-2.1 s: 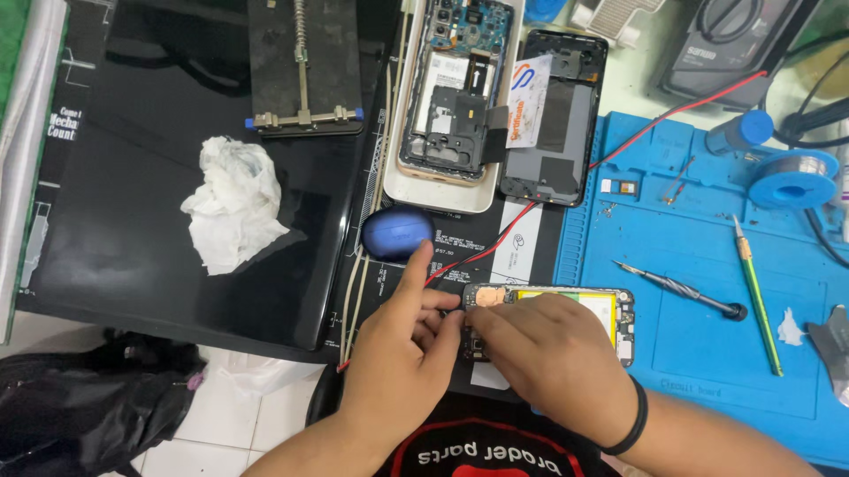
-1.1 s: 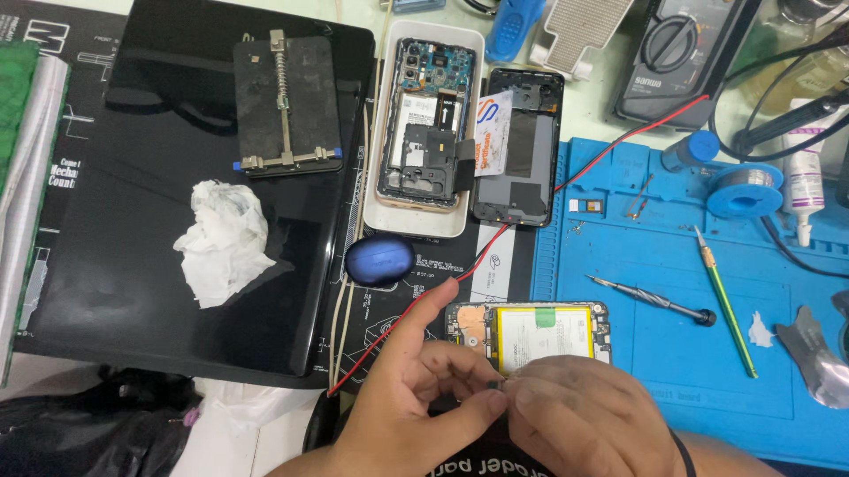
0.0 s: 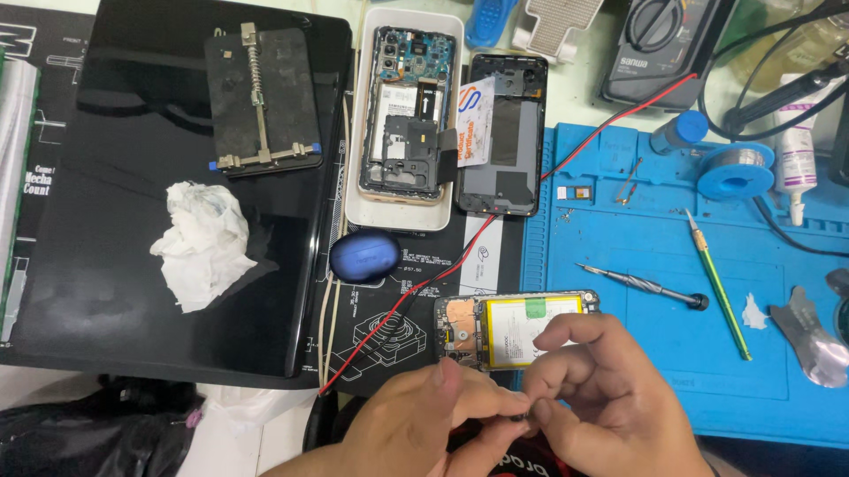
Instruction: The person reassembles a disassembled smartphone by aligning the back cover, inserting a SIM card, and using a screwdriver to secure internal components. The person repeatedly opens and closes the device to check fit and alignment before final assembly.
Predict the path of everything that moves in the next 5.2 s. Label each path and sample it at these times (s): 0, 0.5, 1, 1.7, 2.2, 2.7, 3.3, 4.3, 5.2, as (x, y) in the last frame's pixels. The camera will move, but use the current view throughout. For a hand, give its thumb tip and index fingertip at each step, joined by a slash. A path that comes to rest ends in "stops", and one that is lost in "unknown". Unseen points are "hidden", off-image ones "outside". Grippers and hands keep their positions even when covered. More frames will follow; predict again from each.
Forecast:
tiny phone camera module: (523, 417) (519, 404) (524, 415) (402, 424) (319, 431) hidden hidden hidden hidden
left hand: (526, 423)/(448, 358) (512, 417)/(422, 342) (523, 427)/(444, 357) (357, 381)/(288, 293) (287, 448)/(259, 330) (202, 439)/(174, 344) (253, 379)/(207, 298) (286, 352)/(236, 270) (296, 333)/(264, 259)
right hand: (542, 412)/(542, 343) (549, 414)/(542, 337) (543, 419)/(540, 351) (441, 367)/(444, 322) (360, 433)/(359, 366) (261, 446)/(216, 419) (298, 414)/(262, 383) (309, 407)/(302, 348) (315, 384)/(306, 332)

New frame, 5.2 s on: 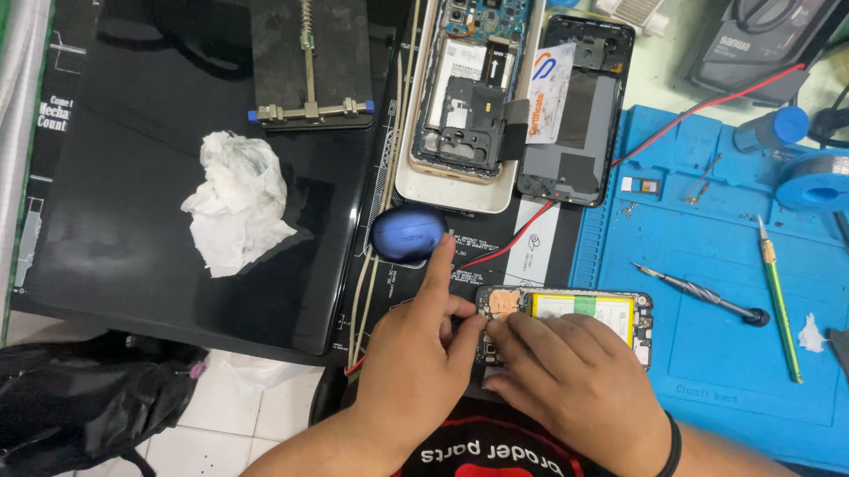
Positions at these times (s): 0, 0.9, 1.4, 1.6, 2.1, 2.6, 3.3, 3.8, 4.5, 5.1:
opened smartphone with yellow-edged battery: (565, 321) (565, 321) (565, 321) (567, 325) (566, 329) (563, 332) (566, 331) (562, 333) (511, 332) (530, 368)
left hand: (477, 324)/(448, 239) (474, 310)/(446, 230) (468, 303)/(442, 225) (472, 318)/(439, 233) (498, 336)/(461, 249) (513, 348)/(478, 269) (506, 354)/(471, 274) (507, 385)/(478, 318) (662, 458)/(655, 368) outside/(652, 416)
right hand: (496, 382)/(497, 327) (490, 367)/(489, 313) (489, 354)/(482, 304) (517, 362)/(511, 319) (543, 359)/(530, 312) (564, 401)/(548, 326) (560, 394)/(550, 339) (616, 434)/(624, 320) outside/(695, 361) (703, 432)/(671, 387)

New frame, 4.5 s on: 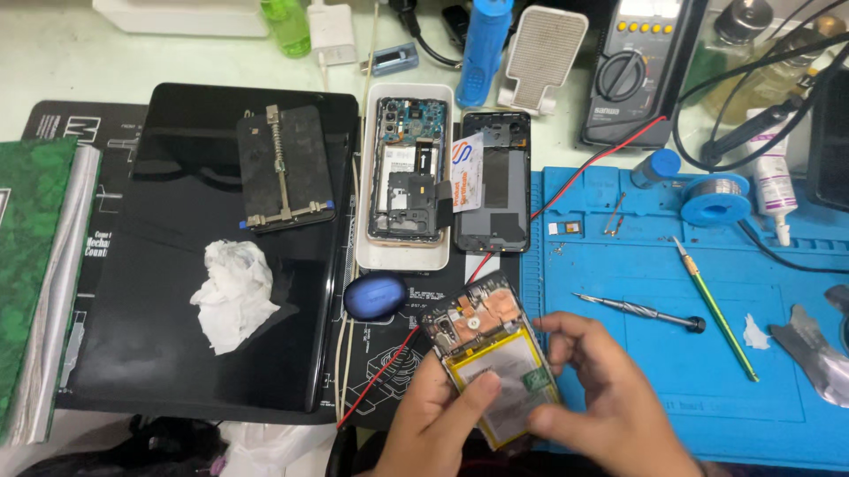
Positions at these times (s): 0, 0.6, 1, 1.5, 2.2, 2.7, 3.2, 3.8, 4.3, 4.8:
opened smartphone with yellow-edged battery: (495, 364) (512, 392) (516, 394) (519, 393) (530, 396) (527, 397) (528, 388) (526, 394) (514, 394) (515, 394)
left hand: (494, 379)/(496, 328) (501, 407)/(511, 366) (503, 407)/(521, 360) (508, 406)/(526, 358) (518, 407)/(537, 364) (511, 416)/(523, 344) (513, 406)/(524, 338) (508, 411)/(522, 346) (496, 412)/(510, 346) (502, 410)/(512, 340)
right hand: (530, 413)/(546, 328) (542, 369)/(525, 346) (531, 384)/(517, 358) (535, 383)/(527, 360) (547, 383)/(535, 362) (524, 391)/(508, 368) (523, 378)/(510, 359) (521, 380)/(514, 359) (531, 382)/(517, 363) (513, 384)/(503, 360)

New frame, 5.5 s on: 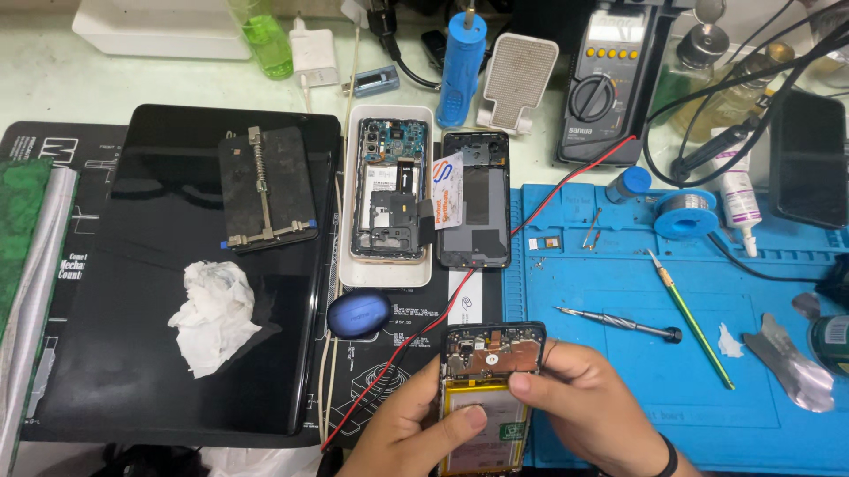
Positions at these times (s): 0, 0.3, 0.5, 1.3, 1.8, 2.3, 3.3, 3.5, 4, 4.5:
opened smartphone with yellow-edged battery: (488, 400) (471, 385) (429, 351) (433, 355) (462, 377) (486, 389) (500, 402) (503, 404) (504, 415) (498, 411)
left hand: (477, 417)/(489, 355) (478, 390)/(470, 336) (437, 358)/(426, 317) (448, 367)/(432, 319) (474, 391)/(460, 343) (500, 412)/(492, 351) (506, 429)/(505, 374) (508, 429)/(505, 379) (507, 441)/(501, 386) (505, 440)/(505, 384)
right hand: (516, 381)/(494, 361) (523, 369)/(498, 333) (518, 402)/(494, 357) (502, 416)/(499, 368) (516, 398)/(514, 369) (539, 381)/(545, 348) (559, 387)/(560, 359) (561, 392)/(566, 370) (563, 404)/(568, 385) (556, 403)/(558, 387)

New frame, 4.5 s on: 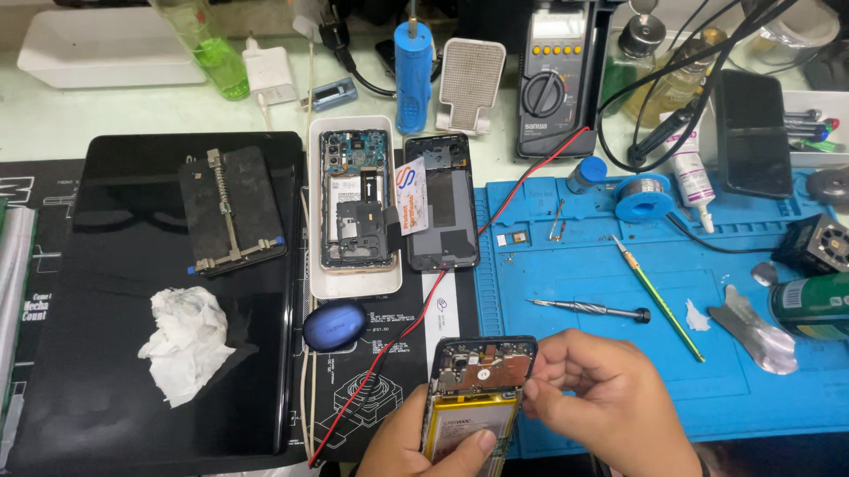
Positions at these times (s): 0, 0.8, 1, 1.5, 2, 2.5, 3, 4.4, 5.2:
opened smartphone with yellow-edged battery: (475, 408) (476, 408) (476, 414) (476, 420) (475, 419) (479, 419) (485, 424) (501, 425) (504, 431)
left hand: (482, 436)/(480, 380) (485, 433)/(482, 372) (486, 434)/(481, 380) (482, 444)/(482, 385) (482, 444)/(482, 385) (486, 446)/(485, 391) (487, 452)/(489, 393) (492, 452)/(490, 411) (480, 450)/(482, 411)
right hand: (529, 393)/(530, 378) (534, 376)/(537, 373) (536, 378)/(539, 378) (545, 384)/(539, 379) (544, 390)/(542, 363) (545, 382)/(536, 364) (548, 386)/(545, 341) (557, 400)/(554, 371) (558, 425)/(548, 392)

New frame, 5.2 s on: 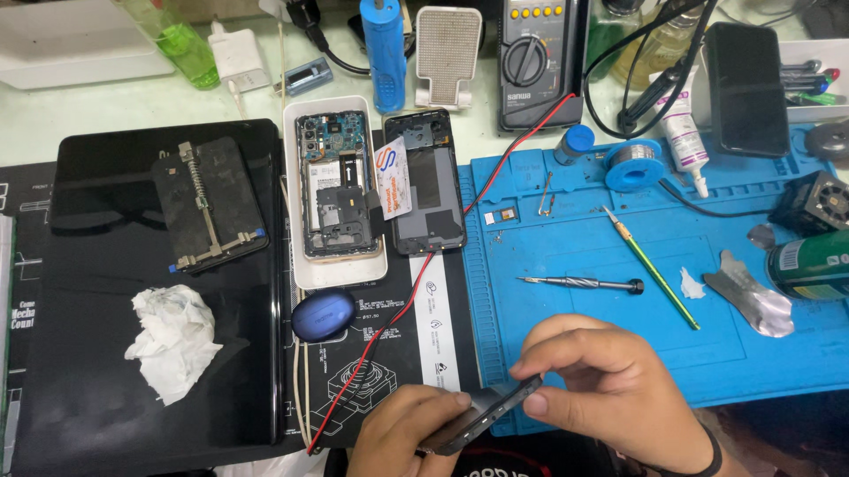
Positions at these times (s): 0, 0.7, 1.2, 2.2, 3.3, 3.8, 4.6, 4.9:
right hand: (534, 408)/(523, 376) (533, 408)/(524, 381) (536, 408)/(524, 377) (541, 423)/(533, 394) (548, 427)/(542, 398) (548, 416)/(543, 385) (537, 420)/(534, 389) (539, 425)/(538, 397)

